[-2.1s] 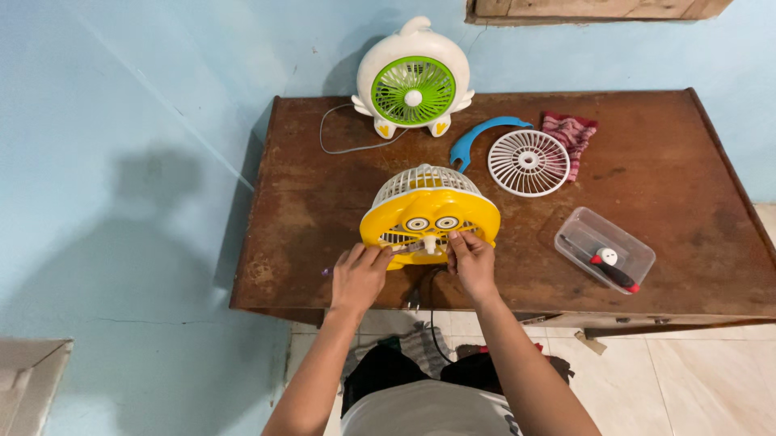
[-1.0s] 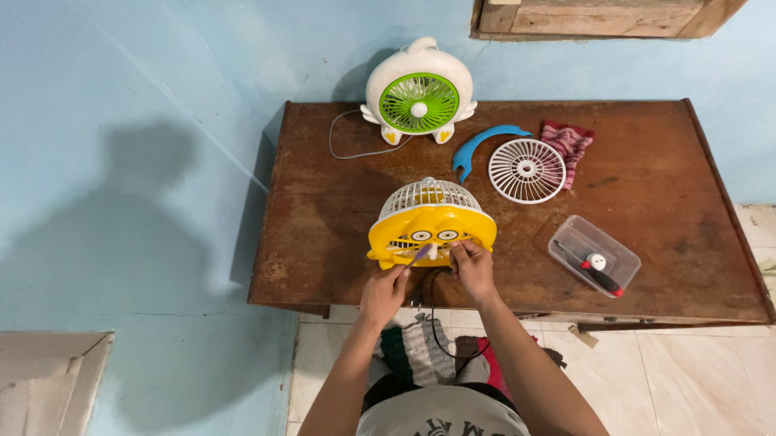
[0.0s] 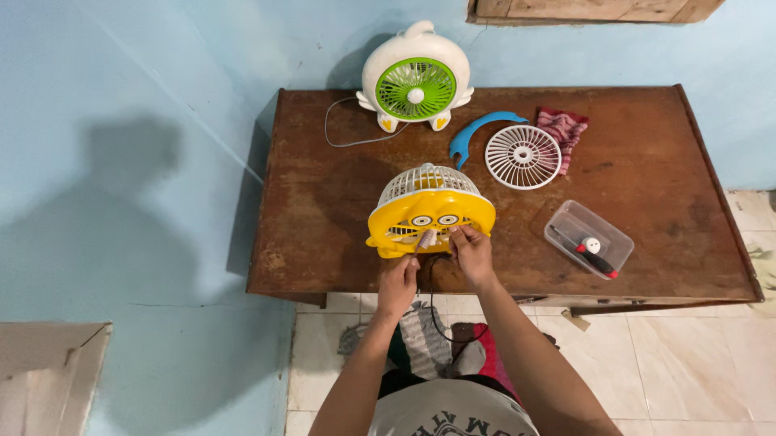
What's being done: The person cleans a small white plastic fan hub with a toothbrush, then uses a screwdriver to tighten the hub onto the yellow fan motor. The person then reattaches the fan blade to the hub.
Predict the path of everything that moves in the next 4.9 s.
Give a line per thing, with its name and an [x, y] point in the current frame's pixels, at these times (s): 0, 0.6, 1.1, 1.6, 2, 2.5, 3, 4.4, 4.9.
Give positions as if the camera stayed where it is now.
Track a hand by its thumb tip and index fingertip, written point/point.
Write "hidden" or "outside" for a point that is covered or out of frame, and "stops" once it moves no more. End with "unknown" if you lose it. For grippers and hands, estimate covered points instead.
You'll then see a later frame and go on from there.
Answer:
purple toothbrush: [415, 253] [411, 263] [398, 254] [389, 255] [409, 267] [447, 262] [455, 256] [467, 254] [470, 255]
left hand: [416, 261]/[416, 264] [407, 268]/[404, 265] [396, 262]/[394, 258] [384, 262]/[383, 256] [405, 278]/[413, 275] [414, 247]/[424, 248] [435, 238]/[435, 243] stops
right hand: [453, 228]/[449, 242] [453, 229]/[448, 244] [452, 232]/[447, 242] [451, 235]/[443, 240] [401, 297]/[404, 280] [453, 272]/[454, 267] [463, 270]/[462, 264] [479, 251]/[476, 266] [484, 254]/[480, 269]

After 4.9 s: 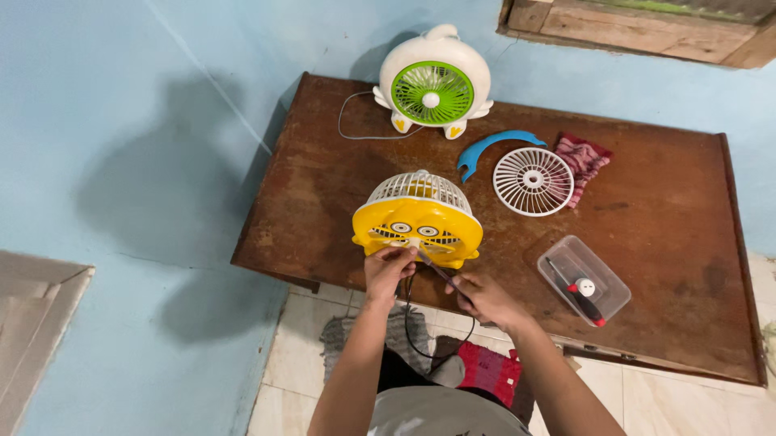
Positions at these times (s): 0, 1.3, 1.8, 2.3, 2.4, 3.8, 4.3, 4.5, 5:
purple toothbrush: [444, 275] [456, 267] [454, 267] [452, 279] [460, 283] [480, 297] [573, 256] [582, 230] [569, 222]
left hand: [413, 251]/[411, 253] [410, 252]/[415, 253] [412, 253]/[416, 253] [413, 253]/[417, 255] [414, 253]/[418, 256] [480, 303]/[484, 297] [537, 255]/[538, 250] [530, 235]/[528, 231] [507, 196]/[503, 185]
right hand: [457, 277]/[451, 292] [452, 280]/[453, 275] [449, 280]/[450, 278] [451, 296]/[453, 293] [455, 296]/[456, 294] [488, 314]/[485, 320] [583, 270]/[577, 272] [600, 246]/[598, 242] [589, 221]/[588, 210]

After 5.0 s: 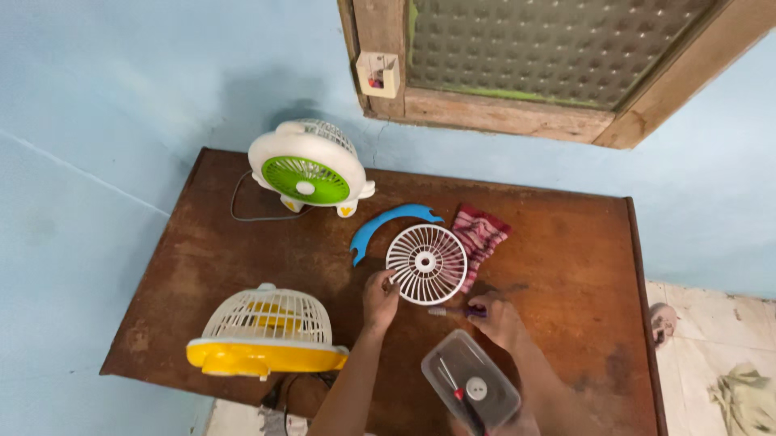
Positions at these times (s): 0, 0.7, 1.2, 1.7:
purple toothbrush: [461, 311] [477, 301] stops
round white fan grille: [426, 263] [436, 267] [397, 330] [294, 385]
left hand: [395, 284]/[392, 272] [394, 272]/[387, 257] [342, 350]/[338, 336] [242, 389]/[240, 375]
right hand: [471, 317]/[472, 303] [477, 271]/[484, 255] [447, 333]/[450, 314] [334, 391]/[342, 376]

